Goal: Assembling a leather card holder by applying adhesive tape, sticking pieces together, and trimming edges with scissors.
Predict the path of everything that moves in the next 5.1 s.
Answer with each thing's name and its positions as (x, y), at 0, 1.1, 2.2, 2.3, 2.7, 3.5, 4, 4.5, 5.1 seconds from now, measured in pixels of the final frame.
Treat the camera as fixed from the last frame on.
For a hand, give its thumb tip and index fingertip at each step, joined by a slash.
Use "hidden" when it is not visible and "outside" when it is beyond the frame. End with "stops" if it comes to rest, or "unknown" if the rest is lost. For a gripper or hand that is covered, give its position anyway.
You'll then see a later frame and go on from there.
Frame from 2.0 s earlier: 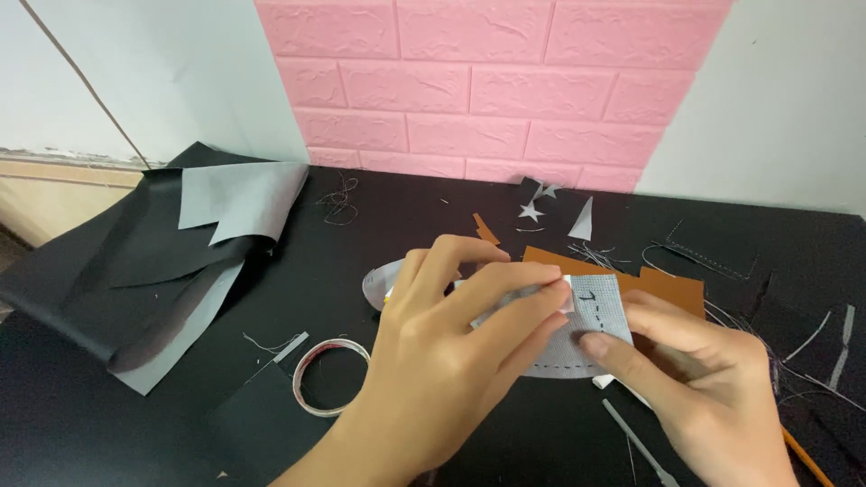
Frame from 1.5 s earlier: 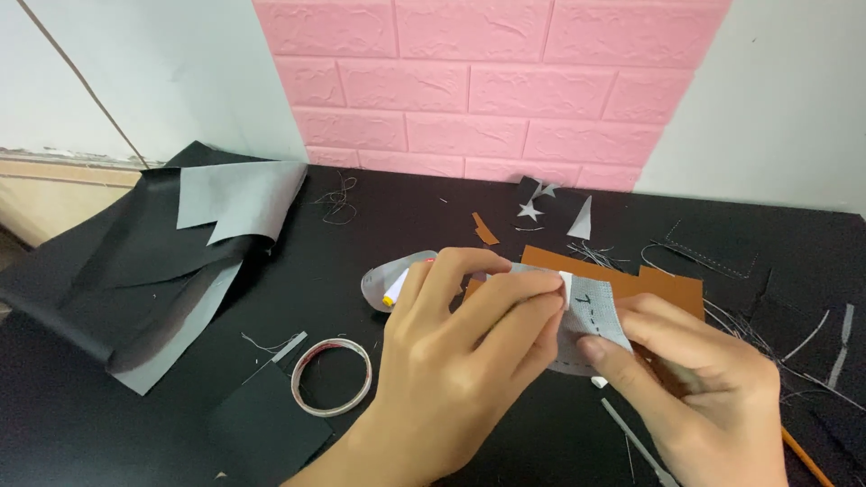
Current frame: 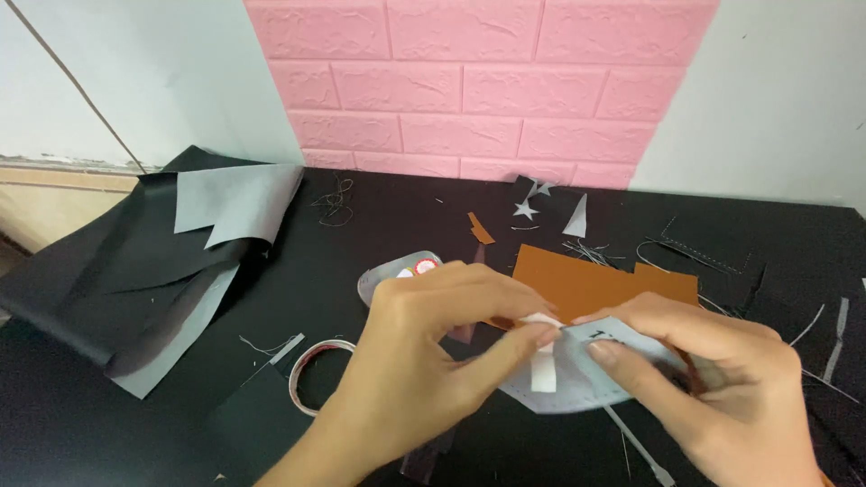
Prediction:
brown stitched pocket on black backing: (582, 368) (602, 333) (529, 382) stops
small spool with red-rimmed top: (426, 266) (426, 266) (426, 266) (426, 266) (426, 266) (424, 251) (430, 256) (454, 252) (452, 254)
white tape backing strip: (544, 369) (521, 352) (477, 348) (429, 299) (425, 291) (422, 281) (419, 285) (440, 280) (478, 241)
white tape backing strip: (544, 321) (546, 324) (540, 323) (536, 291) (431, 276) (437, 271) (449, 266) (492, 257) (489, 276)
left hand: (557, 338)/(554, 329) (537, 311)/(547, 320) (493, 319)/(499, 318) (429, 271)/(443, 289) (386, 283)/(383, 293) (425, 266)/(440, 262) (420, 269)/(438, 272) (442, 259)/(461, 257) (455, 219)/(485, 212)
right hand: (595, 354)/(585, 338) (612, 349)/(581, 380) (551, 350)/(544, 349) (542, 320)/(537, 317) (435, 280)/(438, 285) (444, 271)/(450, 273) (449, 260)/(454, 265) (471, 268)/(467, 230) (469, 282)/(478, 248)

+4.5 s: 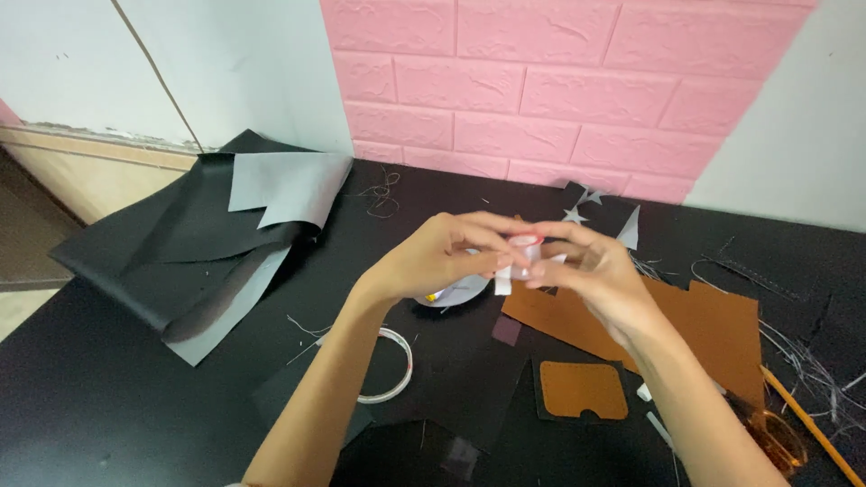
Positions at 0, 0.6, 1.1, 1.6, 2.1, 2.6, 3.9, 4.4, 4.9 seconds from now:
small spool with red-rimmed top: (525, 253) (542, 253) (532, 272) (522, 271) (534, 282) (539, 287) (363, 249) (372, 264) (372, 264)
white tape backing strip: (503, 280) (558, 243) (556, 249) (542, 280) (529, 307) (539, 317) (376, 257) (382, 266) (391, 277)
white tape backing strip: (552, 262) (554, 280) (523, 307) (533, 310) (544, 313) (547, 321) hidden hidden hidden
left hand: (508, 259)/(527, 258) (539, 218)/(563, 215) (533, 220)/(549, 245) (578, 287)/(551, 224) (518, 224)/(548, 233) (535, 229)/(544, 246) (359, 245)/(377, 243) (463, 299)/(488, 241) (513, 342)/(519, 290)
right hand: (530, 272)/(527, 233) (533, 284)/(544, 251) (537, 301)/(546, 254) (586, 301)/(570, 294) (546, 301)/(550, 308) (538, 301)/(559, 312) (595, 254)/(600, 219) (599, 354)/(578, 299) (602, 419)/(612, 358)

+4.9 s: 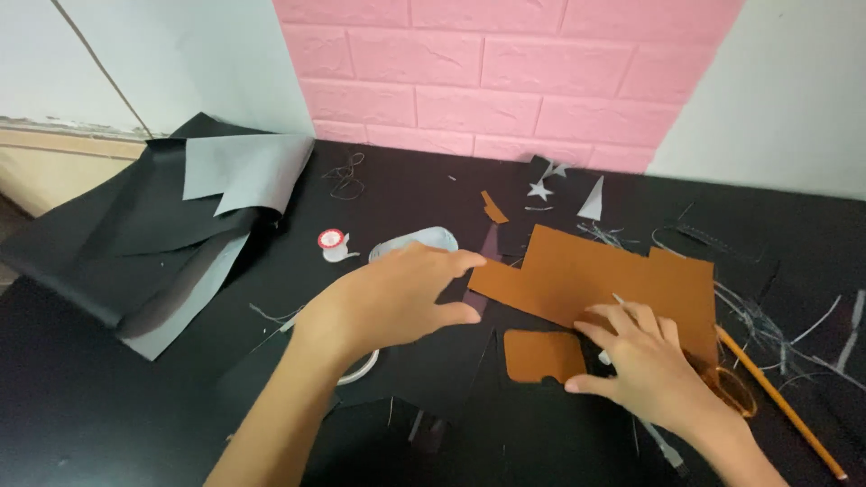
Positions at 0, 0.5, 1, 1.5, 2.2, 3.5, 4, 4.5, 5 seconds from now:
brown stitched pocket on black backing: (545, 357) (553, 315) (593, 317) (577, 236) (606, 271) (550, 357) stops
black notched leather panel: (440, 376) (440, 376) (440, 376) (440, 376) (440, 376) (440, 376) (440, 376) (468, 372) (533, 302)
left hand: (473, 310)/(480, 260) (536, 309)/(489, 300) (533, 316)/(536, 312) (541, 260)/(535, 241) (555, 277)/(521, 289) (453, 282)/(438, 254) (439, 343)/(445, 320) (476, 338)/(476, 326) (426, 242)/(425, 248)
right hand: (569, 382)/(579, 324) (584, 313)/(583, 313) (616, 277)/(605, 275) (601, 301)/(609, 249) (597, 324)/(587, 285) (548, 338)/(564, 293) (576, 367)/(553, 304) (517, 366)/(515, 307) (558, 330)/(561, 282)

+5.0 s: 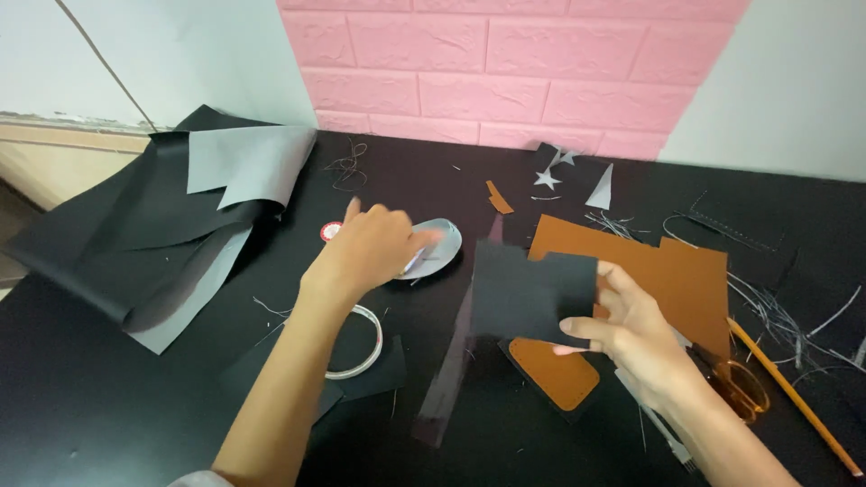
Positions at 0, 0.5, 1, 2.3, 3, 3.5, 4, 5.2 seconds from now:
brown stitched pocket on black backing: (553, 372) (545, 367) (731, 326) (548, 404) (547, 404) (560, 401) (558, 396) (549, 392)
black notched leather panel: (534, 295) (491, 255) (539, 359) (544, 364) (558, 359) (567, 354) (565, 351) (552, 348)
left hand: (425, 235)/(425, 240) (444, 266)/(449, 261) (466, 375)/(471, 320) (513, 404)/(521, 379) (511, 389)/(515, 382) (514, 397)/(522, 389) (507, 391)/(515, 390) (497, 375)/(494, 384)
right hand: (560, 323)/(563, 274) (544, 404)/(568, 330) (737, 325)/(782, 301) (574, 423)/(576, 375) (595, 408)/(573, 376) (613, 401)/(585, 377) (613, 402)/(589, 396) (611, 404)/(604, 394)

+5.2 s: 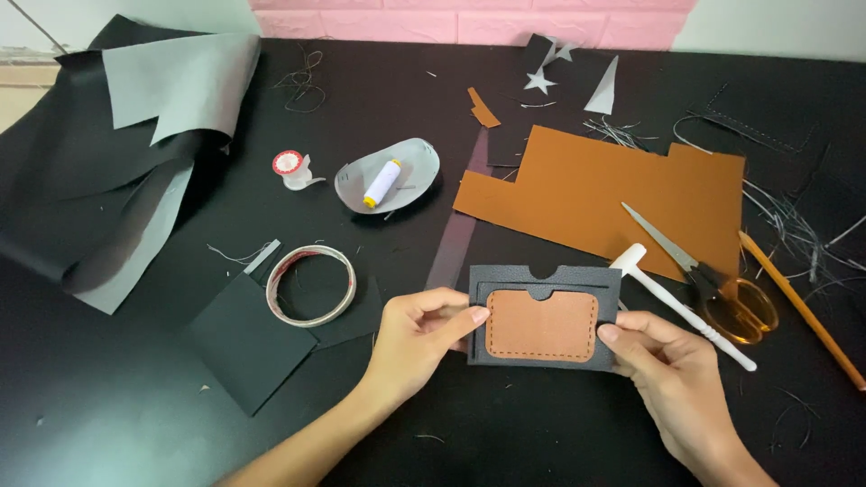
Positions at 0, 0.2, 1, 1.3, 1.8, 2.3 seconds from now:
brown stitched pocket on black backing: (541, 325) (528, 334) (500, 330) (509, 350) (472, 311) (495, 369)
black notched leather panel: (544, 281) (535, 292) (557, 346) (557, 346) (557, 346) hidden
scissors with amber handles: (702, 277) (702, 277) (750, 260) (706, 283) (698, 311) (610, 386)
left hand: (483, 313)/(481, 321) (507, 347)/(479, 268) (498, 340)/(483, 300) (507, 361)/(510, 294) (462, 314)/(456, 268) (482, 338)/(491, 311)
right hand: (608, 332)/(600, 322) (600, 342)/(593, 321) (760, 297)/(801, 242) (693, 361)/(678, 284) (744, 367)/(643, 306) (612, 428)/(591, 418)

